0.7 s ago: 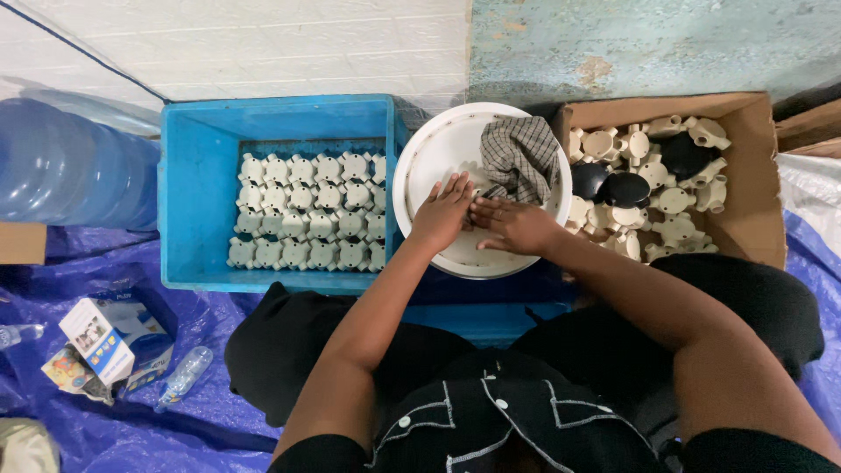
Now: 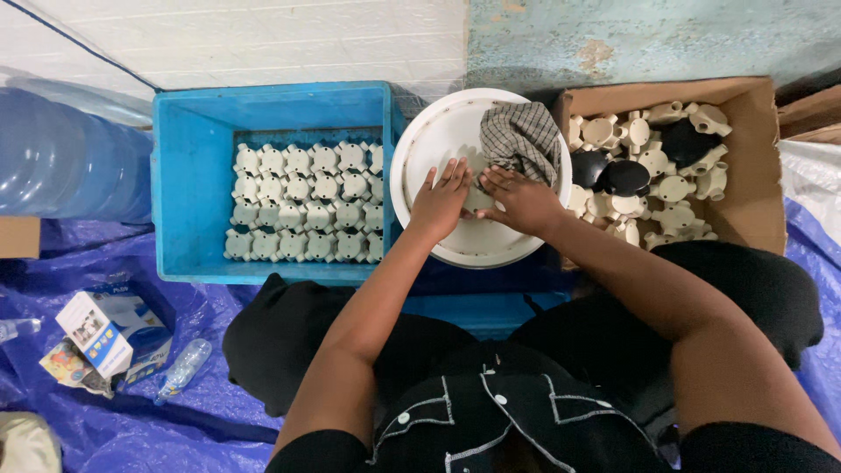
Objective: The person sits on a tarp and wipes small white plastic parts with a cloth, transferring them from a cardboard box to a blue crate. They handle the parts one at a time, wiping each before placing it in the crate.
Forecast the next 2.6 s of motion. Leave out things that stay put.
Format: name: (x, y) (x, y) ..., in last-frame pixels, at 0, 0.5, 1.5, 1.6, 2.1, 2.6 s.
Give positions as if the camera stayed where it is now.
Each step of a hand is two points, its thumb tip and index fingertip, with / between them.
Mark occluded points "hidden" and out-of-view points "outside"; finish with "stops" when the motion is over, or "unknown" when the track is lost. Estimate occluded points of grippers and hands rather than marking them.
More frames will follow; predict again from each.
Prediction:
right hand: (478, 212)/(483, 182) (473, 236)/(478, 204) (472, 220)/(472, 192) (473, 209)/(472, 180) (477, 218)/(477, 201) (478, 219)/(478, 201)

